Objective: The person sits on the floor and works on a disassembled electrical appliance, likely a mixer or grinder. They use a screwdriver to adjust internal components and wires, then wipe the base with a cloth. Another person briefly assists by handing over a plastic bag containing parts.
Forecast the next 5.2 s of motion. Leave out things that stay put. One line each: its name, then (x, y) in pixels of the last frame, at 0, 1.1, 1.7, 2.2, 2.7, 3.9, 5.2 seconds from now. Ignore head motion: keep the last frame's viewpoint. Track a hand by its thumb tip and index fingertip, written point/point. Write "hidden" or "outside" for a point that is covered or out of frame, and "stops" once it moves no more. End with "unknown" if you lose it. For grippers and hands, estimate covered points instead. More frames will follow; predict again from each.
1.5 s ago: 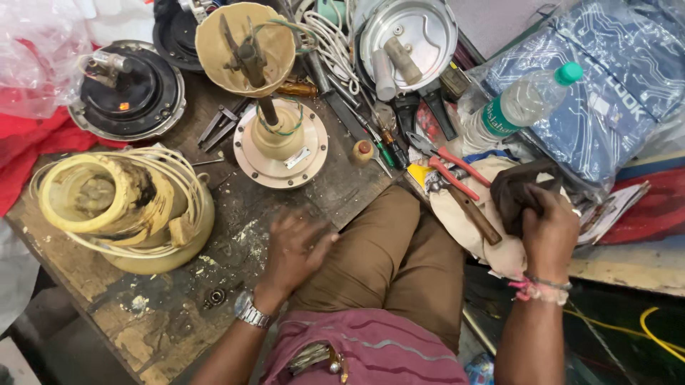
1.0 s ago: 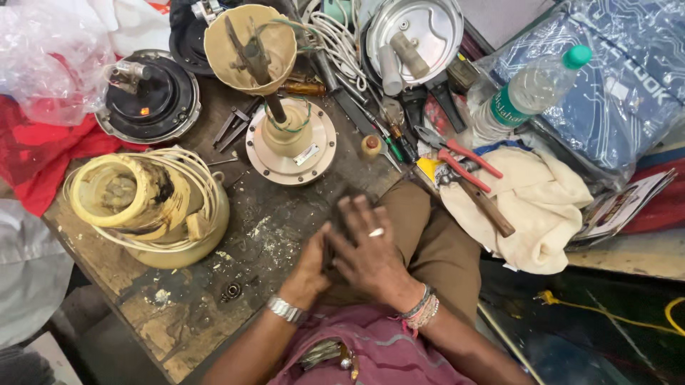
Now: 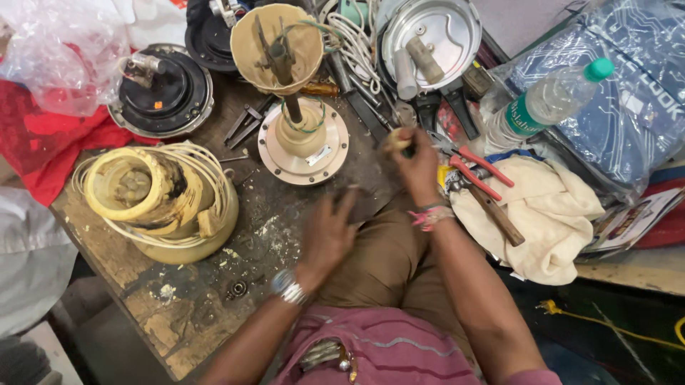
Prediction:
dark brown rag: (349, 200) (363, 169) (376, 177) (289, 203) (349, 200) (340, 202) (330, 216)
small oil bottle with red cap: (399, 141) (449, 161) (436, 163) (399, 160) (380, 153) stops
left hand: (349, 228)/(352, 189) (370, 191)/(376, 169) (383, 196)/(394, 175) (292, 215)/(291, 206) (354, 219)/(364, 194) (336, 222)/(341, 212) (325, 236)/(342, 214)
right hand: (390, 146)/(402, 132) (441, 171)/(466, 148) (429, 175)/(452, 151) (390, 173)/(404, 149) (398, 177)/(427, 152) (407, 193)/(421, 175) (346, 285)/(336, 272)

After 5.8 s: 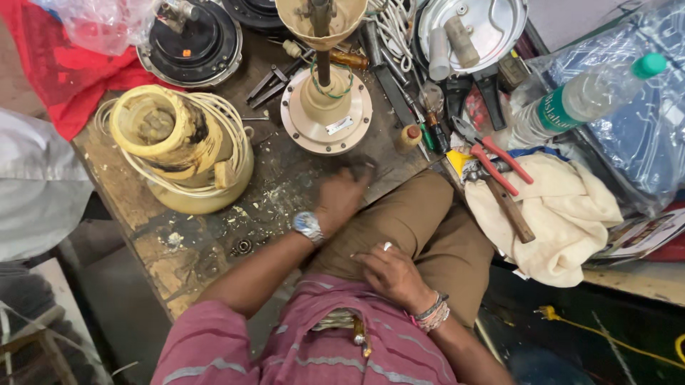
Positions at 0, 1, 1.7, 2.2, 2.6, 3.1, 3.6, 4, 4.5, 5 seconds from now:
dark brown rag: (359, 169) (363, 197) (359, 205) (359, 205) (360, 204) (359, 196) (345, 181) (338, 186) (334, 207) (332, 194)
left hand: (351, 187)/(362, 171) (359, 236)/(366, 213) (217, 174)/(203, 143) (255, 170)/(221, 148) (257, 176)/(218, 157) (354, 217)/(334, 170) (337, 175)/(335, 173) (330, 186)/(327, 173) (343, 218)/(333, 191) (335, 200)/(332, 183)
right hand: (364, 268)/(353, 255) (369, 198)/(371, 174) (365, 203)/(368, 179) (366, 203)/(369, 180) (368, 202)/(370, 179) (366, 200)/(373, 171) (354, 230)/(350, 200) (343, 235)/(347, 195) (342, 228)/(350, 193) (347, 214)/(342, 175)

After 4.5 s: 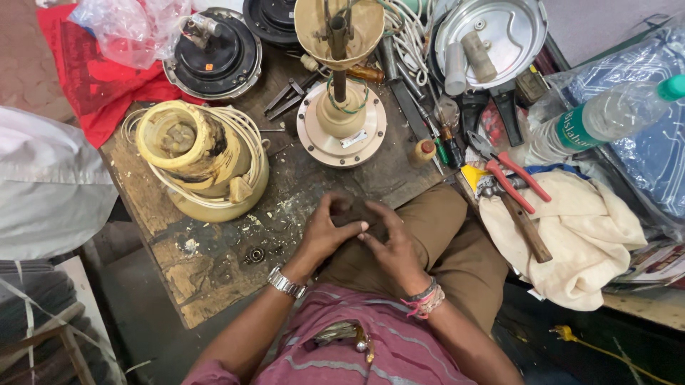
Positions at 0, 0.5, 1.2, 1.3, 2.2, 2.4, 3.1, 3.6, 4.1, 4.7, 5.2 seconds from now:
dark brown rag: (352, 216) (351, 203) (323, 218) (345, 185) (349, 154) (338, 177) (356, 168) (356, 158) (357, 157) (365, 149) (361, 158)
left hand: (361, 227)/(352, 201) (354, 210)/(350, 192) (317, 148)/(306, 138) (317, 150)/(307, 139) (315, 152)/(305, 143) (317, 154)/(306, 144) (321, 155)/(312, 146) (307, 154)/(301, 143) (313, 154)/(307, 148) (306, 137)/(297, 132) (306, 135)/(305, 130)
right hand: (360, 238)/(369, 204) (366, 224)/(363, 185) (338, 234)/(312, 213) (356, 206)/(341, 175) (348, 180)/(338, 156) (344, 199)/(332, 173) (362, 183)/(361, 149) (343, 188)/(346, 157) (359, 181)/(360, 157) (356, 181)/(362, 148) (371, 180)/(370, 158)

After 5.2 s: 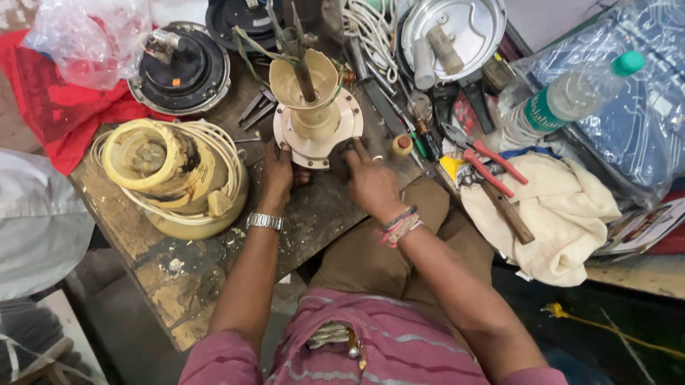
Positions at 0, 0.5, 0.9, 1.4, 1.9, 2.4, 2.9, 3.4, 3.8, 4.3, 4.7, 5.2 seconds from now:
dark brown rag: (342, 159) (364, 144) (346, 150) (347, 157) (348, 151) (346, 152) (327, 185) (357, 209) (358, 223) (355, 220) (356, 225) (369, 228)
cream ceiling fan motor with downrod: (318, 124) (318, 120) (318, 122) (318, 125) (319, 125) (319, 125) (319, 129) (319, 129) (323, 132) (323, 131) (322, 144) (331, 169)
left hand: (286, 141)/(285, 136) (295, 149)/(282, 153) (291, 150)/(284, 143) (293, 152)/(291, 148) (296, 154)/(293, 154) (294, 152)/(285, 139) (302, 178)/(309, 176) (330, 193)/(326, 173) (333, 49)/outside (340, 21)/(326, 6) (327, 18)/(320, 7) outside/(257, 4)
right hand: (356, 180)/(351, 158) (362, 173)/(360, 143) (351, 183)/(343, 157) (357, 178)/(347, 156) (349, 182)/(344, 152) (356, 165)/(347, 145) (340, 216)/(335, 180) (364, 228)/(360, 197) (362, 240)/(361, 212) (360, 237)/(362, 210) (361, 242)/(363, 216) (375, 248)/(378, 221)

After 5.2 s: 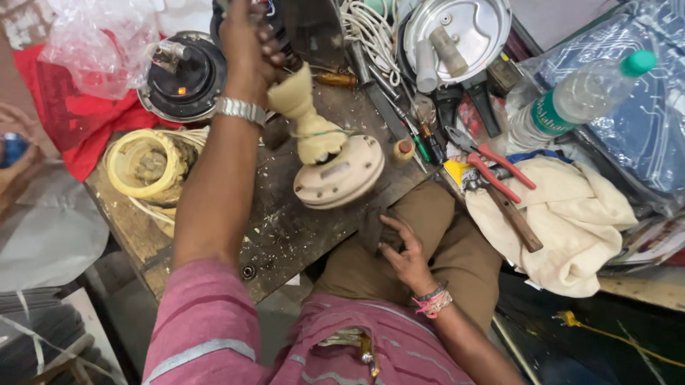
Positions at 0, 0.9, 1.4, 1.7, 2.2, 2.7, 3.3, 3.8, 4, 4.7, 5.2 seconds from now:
dark brown rag: (376, 228) (348, 166) (363, 143) (359, 154) (363, 148) (365, 136) (378, 125) (367, 127) (362, 135) (390, 190) (390, 190)
cream ceiling fan motor with downrod: (338, 170) (317, 147) (325, 122) (327, 120) stops
left hand: outside/(259, 12) (187, 25)/(196, 40) (172, 40)/(198, 49) (185, 19)/(197, 38) (358, 82)/(345, 60) (353, 89)/(341, 67) (350, 96)/(339, 72) (345, 97)/(335, 73) (347, 91)/(338, 69) (350, 88)/(343, 67) (352, 90)/(344, 69)
right hand: (382, 248)/(385, 220) (343, 183)/(363, 148) (356, 156)/(367, 124) (349, 176)/(362, 140) (348, 167)/(362, 138) (359, 152)/(365, 123) (365, 142)/(364, 110) (356, 146)/(363, 108) (349, 146)/(357, 118) (416, 181)/(416, 170) (425, 157)/(427, 149)

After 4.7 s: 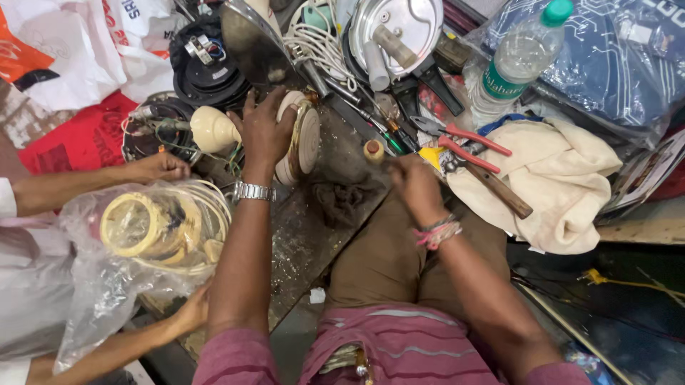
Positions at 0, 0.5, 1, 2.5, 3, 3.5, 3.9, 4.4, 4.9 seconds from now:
small oil bottle with red cap: (374, 151) (374, 151) (374, 151) (374, 151) (374, 151) (374, 151) (374, 151) (333, 152) (360, 134)
green-handled screwdriver: (394, 144) (394, 144) (396, 139) (329, 168) (326, 169) (325, 167) (363, 145) (355, 156) (348, 166)
right hand: (389, 177)/(386, 167) (394, 151)/(395, 143) (403, 135)/(410, 128) (323, 153)/(319, 136) (321, 150)/(317, 134) (321, 151)/(317, 133) (362, 156)/(360, 136) (352, 151)/(340, 140) (367, 156)/(370, 132)

